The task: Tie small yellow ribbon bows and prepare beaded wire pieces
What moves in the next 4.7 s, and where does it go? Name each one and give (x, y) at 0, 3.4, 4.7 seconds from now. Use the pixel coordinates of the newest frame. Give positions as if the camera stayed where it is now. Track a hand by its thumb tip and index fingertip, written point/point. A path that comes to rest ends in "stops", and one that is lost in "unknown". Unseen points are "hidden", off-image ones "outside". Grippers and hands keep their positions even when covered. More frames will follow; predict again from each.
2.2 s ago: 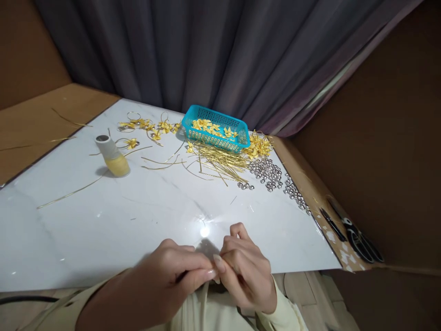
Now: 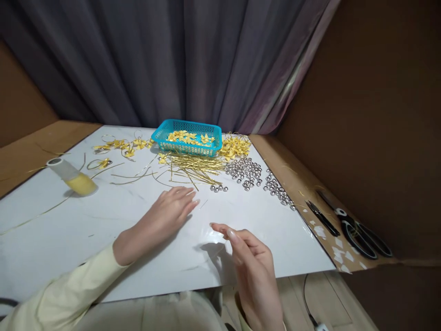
thin yellow thread: (225, 234) (181, 216) (191, 204)
left hand: (197, 204)/(198, 199) (151, 159)/(155, 157) (186, 203)/(183, 211)
right hand: (229, 231)/(222, 237) (187, 209)/(194, 220) (193, 204)/(197, 212)

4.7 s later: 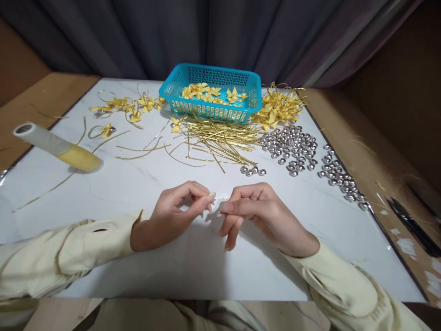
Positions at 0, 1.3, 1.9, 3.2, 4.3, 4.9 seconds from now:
left hand: (210, 198)/(206, 208) (209, 203)/(208, 210) (209, 203)/(208, 210) (210, 201)/(212, 207) stops
right hand: (224, 208)/(230, 222) (226, 211)/(233, 221) (226, 211)/(234, 219) (226, 213)/(234, 223) (225, 213)/(235, 223) (226, 214)/(239, 223)

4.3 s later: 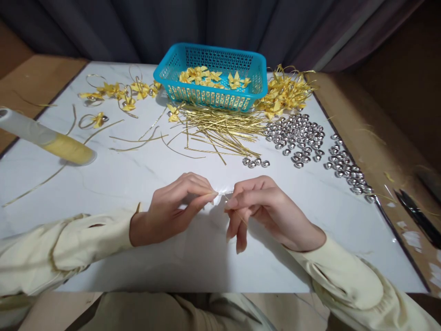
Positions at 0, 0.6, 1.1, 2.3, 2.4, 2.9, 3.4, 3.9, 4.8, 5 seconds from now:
thin yellow thread: (223, 194) (222, 194) (222, 194) (223, 193) (222, 194) (219, 189) (218, 186) (225, 187) (235, 149) (235, 148)
left hand: (210, 197)/(217, 202) (209, 197)/(216, 202) (210, 198)/(217, 203) (211, 195)/(212, 200) (212, 185)/(210, 192) (213, 185)/(210, 196) (219, 183)/(216, 194) (227, 196)/(223, 204) (232, 156)/(242, 154) (234, 152)/(240, 161)
right hand: (228, 207)/(239, 218) (229, 208)/(243, 218) (228, 206)/(242, 218) (230, 203)/(237, 213) (230, 196)/(233, 206) (221, 185)/(225, 203) (217, 185)/(218, 198) (217, 185)/(233, 197) (238, 143)/(231, 170) (236, 144)/(233, 164)

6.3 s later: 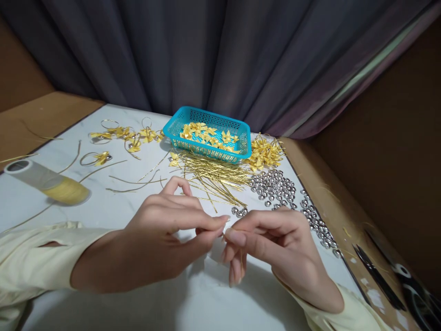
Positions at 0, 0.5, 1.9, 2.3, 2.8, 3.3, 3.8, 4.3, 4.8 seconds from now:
thin yellow thread: (224, 231) (227, 215) (281, 277) (277, 269) (265, 264) (269, 263) (273, 263) (278, 262) (273, 259)
small black thread snips: (378, 277) (378, 277) outside (340, 314) (314, 293) (308, 286) (305, 283) (415, 283) (412, 288)
left hand: (218, 229)/(219, 248) (234, 250)/(253, 222) (283, 281)/(270, 298) (277, 274)/(268, 289) (257, 267)/(258, 283) (251, 264)/(259, 281) (260, 265)/(258, 280) (279, 269)/(269, 284) (276, 268)/(266, 282)
right hand: (226, 238)/(225, 260) (237, 217)/(231, 219) outside (330, 314)/(318, 277) (300, 291)/(294, 261) (299, 289)/(291, 264) (294, 284)/(283, 263) (405, 282)/(396, 272) (358, 254)/(351, 252)

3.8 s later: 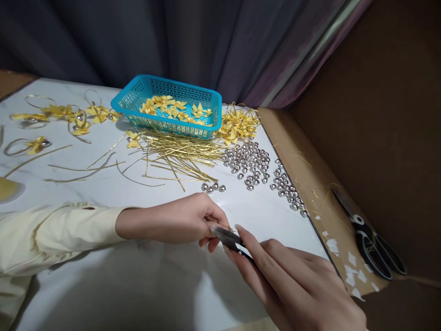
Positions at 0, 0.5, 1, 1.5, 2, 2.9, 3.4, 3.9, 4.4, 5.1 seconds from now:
thin yellow thread: (230, 230) (233, 228) (223, 226) (197, 207) (196, 199) (198, 211) (201, 220) (197, 229) (199, 225) (196, 224)
small black thread snips: (238, 245) (363, 227) (356, 231) (343, 240) stops
left hand: (220, 234)/(216, 249) (234, 235)/(221, 251) (226, 234)/(213, 250) (193, 218)/(190, 233) (198, 201)/(188, 225) (197, 216)/(187, 236) (196, 230)/(186, 246) (191, 235)/(183, 251) (192, 234)/(181, 252) (194, 232)/(183, 251)
right hand: (241, 247)/(235, 228) (357, 228)/(351, 221) (313, 209)/(309, 209) (198, 200)/(193, 224) (190, 183)/(183, 187) (199, 192)/(213, 213) (211, 197)/(217, 187) (200, 228)/(197, 226) (209, 217)/(203, 229) (200, 219)/(203, 207)

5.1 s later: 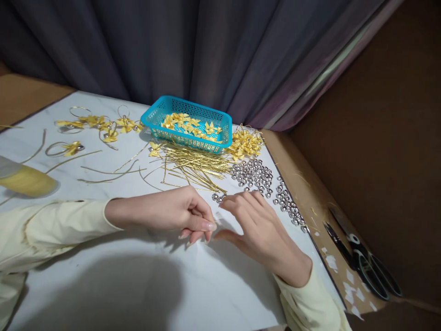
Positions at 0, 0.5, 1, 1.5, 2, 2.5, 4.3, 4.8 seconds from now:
thin yellow thread: (216, 224) (216, 229) (214, 227) (157, 232) outside hidden hidden hidden
left hand: (215, 231)/(205, 247) (213, 234)/(203, 249) (208, 228)/(195, 246) (113, 249)/(123, 256) outside outside unknown
right hand: (218, 222)/(220, 211) (230, 225)/(226, 239) (221, 224)/(228, 239) (152, 218)/(184, 237) outside outside unknown

